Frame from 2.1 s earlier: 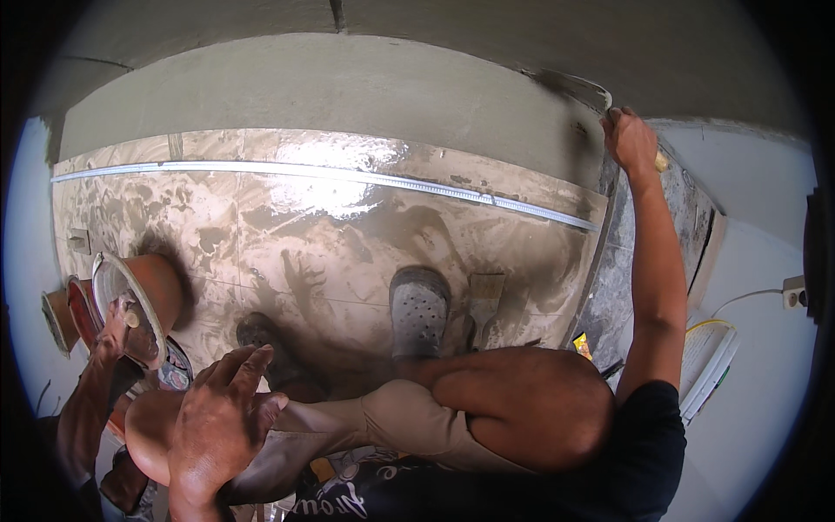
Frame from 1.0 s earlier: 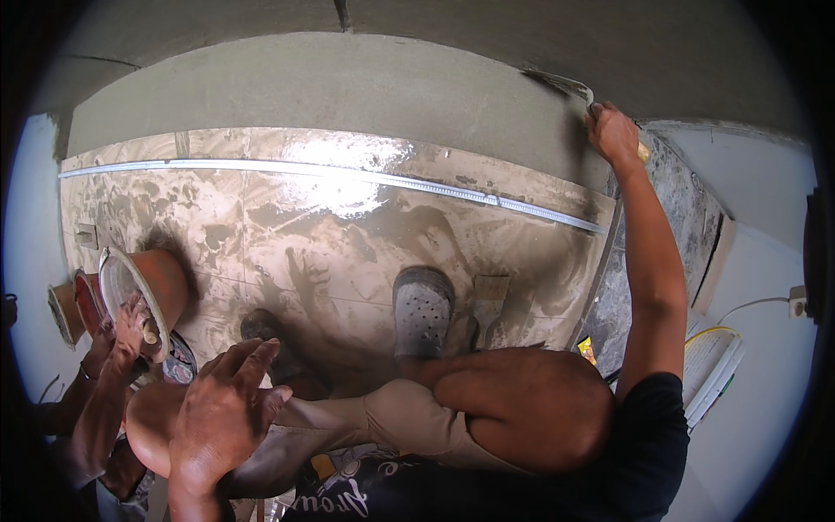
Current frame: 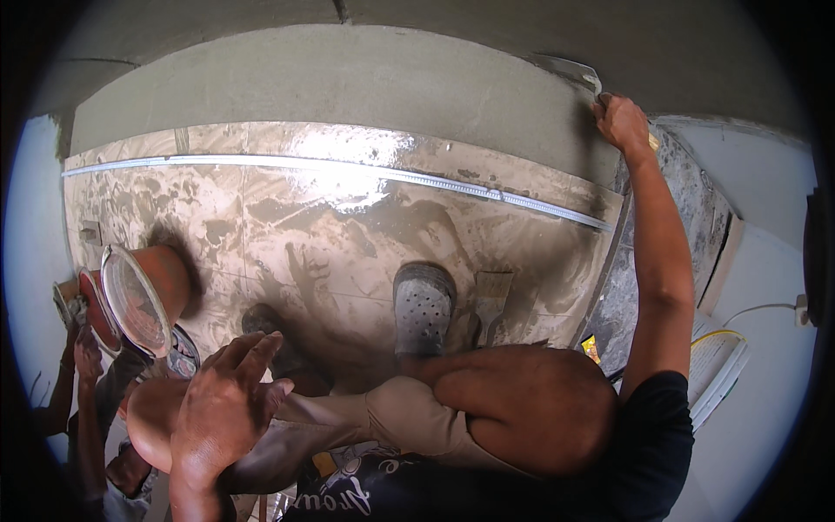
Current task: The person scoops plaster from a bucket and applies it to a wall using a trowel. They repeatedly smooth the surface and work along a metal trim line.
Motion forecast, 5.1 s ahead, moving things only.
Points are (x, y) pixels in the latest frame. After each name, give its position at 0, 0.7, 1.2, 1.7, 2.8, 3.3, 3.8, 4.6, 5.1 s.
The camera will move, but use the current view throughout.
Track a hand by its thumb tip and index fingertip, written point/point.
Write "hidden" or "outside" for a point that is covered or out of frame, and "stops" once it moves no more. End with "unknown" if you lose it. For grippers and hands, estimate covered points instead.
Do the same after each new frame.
metal trowel with wooden handle: (588, 77) (636, 107) (611, 84) (602, 79) (579, 67) (591, 77) (643, 103) (618, 90) (576, 52)
left hand: (286, 389)/(271, 339) (275, 383)/(262, 334) (274, 387)/(260, 338) (271, 387)/(259, 337) (274, 384)/(260, 339) (273, 385)/(262, 337) (269, 384)/(258, 337) (264, 392)/(253, 345) (262, 396)/(249, 351)
right hand: (595, 106)/(603, 104) (642, 134)/(647, 130) (621, 113)/(627, 111) (611, 108)/(617, 106) (587, 96)/(595, 96) (599, 103)/(609, 103) (656, 124)/(659, 127) (636, 104)/(635, 109) (595, 80)/(599, 81)

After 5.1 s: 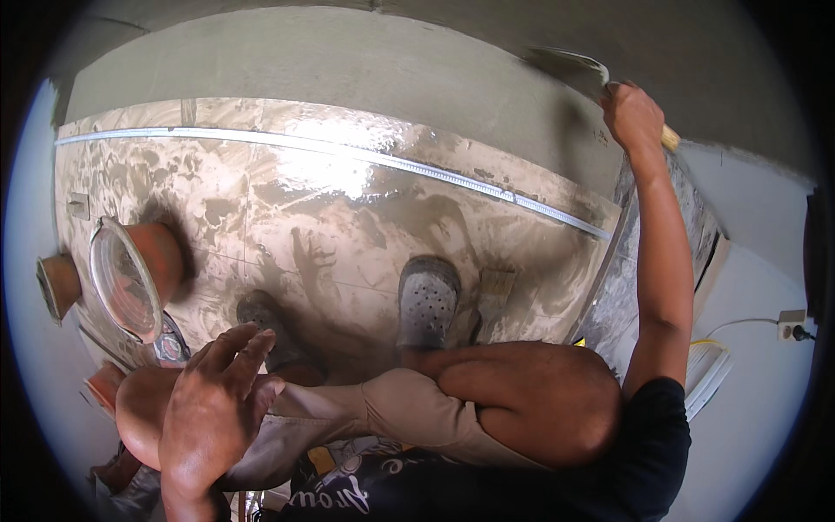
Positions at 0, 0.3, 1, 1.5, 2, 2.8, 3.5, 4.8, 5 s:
metal trowel with wooden handle: (595, 69) (628, 108) (574, 63) (618, 104) (614, 92) (503, 50) (173, 255) (321, 151) (286, 144)
orange plaster bucket with whitish rim: (136, 274) (136, 274) (136, 274) (136, 274) (136, 274) (136, 274) (136, 274) (180, 228) (207, 219)
right hand: (609, 98)/(613, 99) (641, 123)/(640, 128) (591, 83)/(591, 88) (637, 118)/(634, 122) (630, 111)/(634, 115) (527, 88)/(536, 78) (221, 235)/(189, 229) (362, 213)/(382, 196) (329, 213)/(347, 191)

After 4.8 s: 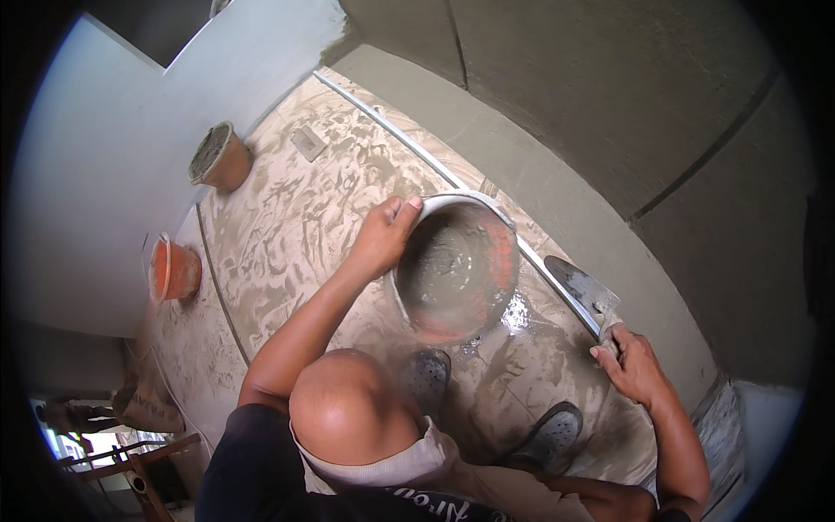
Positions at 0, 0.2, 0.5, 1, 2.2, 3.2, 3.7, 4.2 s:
metal trowel with wooden handle: (596, 304) (592, 288) (582, 280) (507, 312) (477, 316) (705, 375) (707, 373) (712, 364)
orange plaster bucket with whitish rim: (455, 268) (482, 281) (486, 283) (488, 284) (476, 282) (457, 268) stops
left hand: (416, 200)/(414, 222) (441, 213)/(441, 235) (446, 221)/(443, 245) (450, 216)/(452, 236) (418, 214)/(416, 208) (320, 133)/(315, 137) (417, 175)/(395, 167) (435, 191)/(409, 181)
right hand: (600, 352)/(609, 349) (594, 341)/(603, 335) (588, 325)/(598, 311) (543, 327)/(550, 315) (511, 336)/(517, 325) (692, 375)/(691, 375) (698, 374)/(694, 374) (708, 362)/(702, 362)

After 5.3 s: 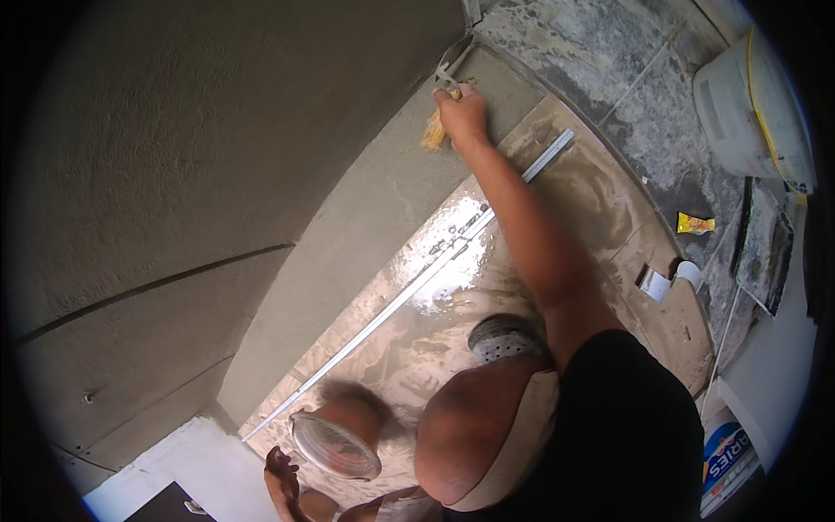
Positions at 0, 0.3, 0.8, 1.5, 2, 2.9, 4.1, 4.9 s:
metal trowel with wooden handle: (446, 73) (443, 68) (441, 71) (390, 106) (436, 71) (406, 91) (400, 104) (400, 102)
left hand: (276, 449)/(276, 444) (275, 453)/(275, 450) (278, 454)/(279, 450) (271, 452)/(272, 450) (278, 464)/(280, 461) (286, 473)/(289, 470) stops
right hand: (432, 91)/(442, 92) (432, 84)/(443, 84) (432, 89)/(446, 86) (376, 133)/(395, 131) (422, 91)/(438, 86) (385, 116)/(408, 112) (380, 135)/(401, 121) (385, 121)/(399, 120)

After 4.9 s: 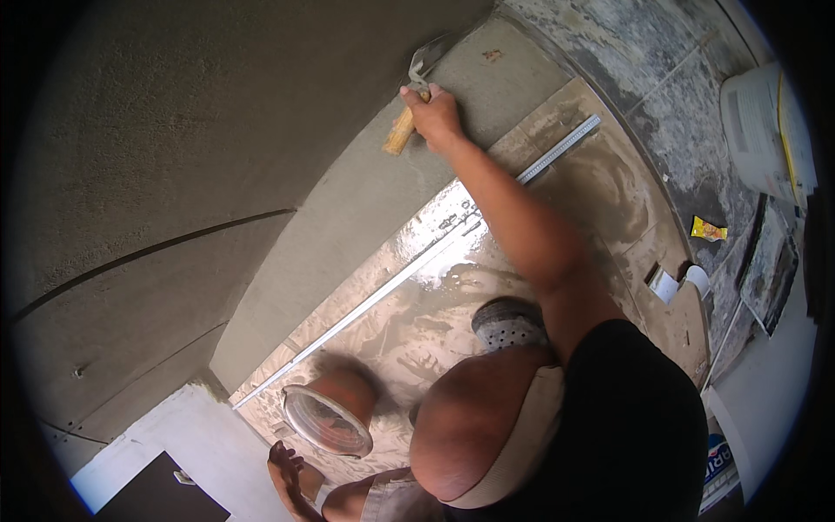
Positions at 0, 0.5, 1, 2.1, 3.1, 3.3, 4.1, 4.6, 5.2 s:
metal trowel with wooden handle: (419, 72) (418, 78) (415, 78) (385, 354) (519, 79) (513, 62) (398, 281) (257, 467) (316, 454)
left hand: (277, 447)/(279, 442) (279, 448)/(282, 443) (278, 447)/(280, 445) (313, 495)/(316, 482) (301, 488)/(301, 476) (298, 483)/(295, 471) (300, 514)/(298, 499) outside/(341, 520) outside/(344, 518)
right hand: (402, 90)/(416, 91) (398, 103)/(419, 97) (400, 112)/(415, 98) (443, 358)/(439, 341) (550, 73)/(539, 81) (543, 58)/(529, 67) (465, 292)/(462, 284) (315, 416)/(299, 401) (363, 422)/(362, 413)

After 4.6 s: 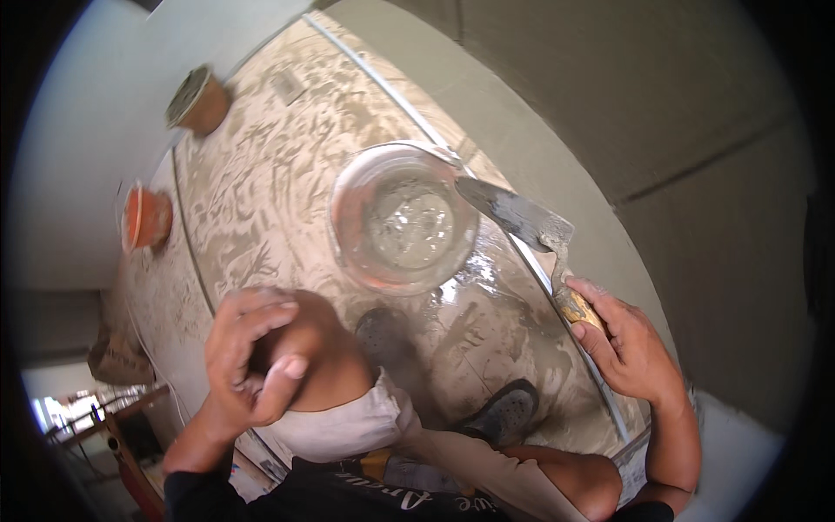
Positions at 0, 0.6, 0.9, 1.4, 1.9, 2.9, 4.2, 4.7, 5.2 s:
metal trowel with wooden handle: (538, 235) (403, 236) (382, 238) (396, 250) stops
left hand: (292, 355)/(281, 313) (315, 361)/(306, 332) (285, 438)/(278, 420) (247, 465)/(254, 460) (278, 478)/(286, 472) (148, 367)/(166, 397) (146, 378)/(160, 386) (128, 222)/(127, 216) (140, 213)/(145, 207)
right hand: (579, 331)/(570, 287) (428, 287)/(433, 280) (395, 275)/(419, 264) (596, 440)/(605, 441) outside/(235, 478) (130, 289)/(170, 246) (107, 331)/(130, 302) (89, 315)/(107, 302) (74, 304)/(87, 300)

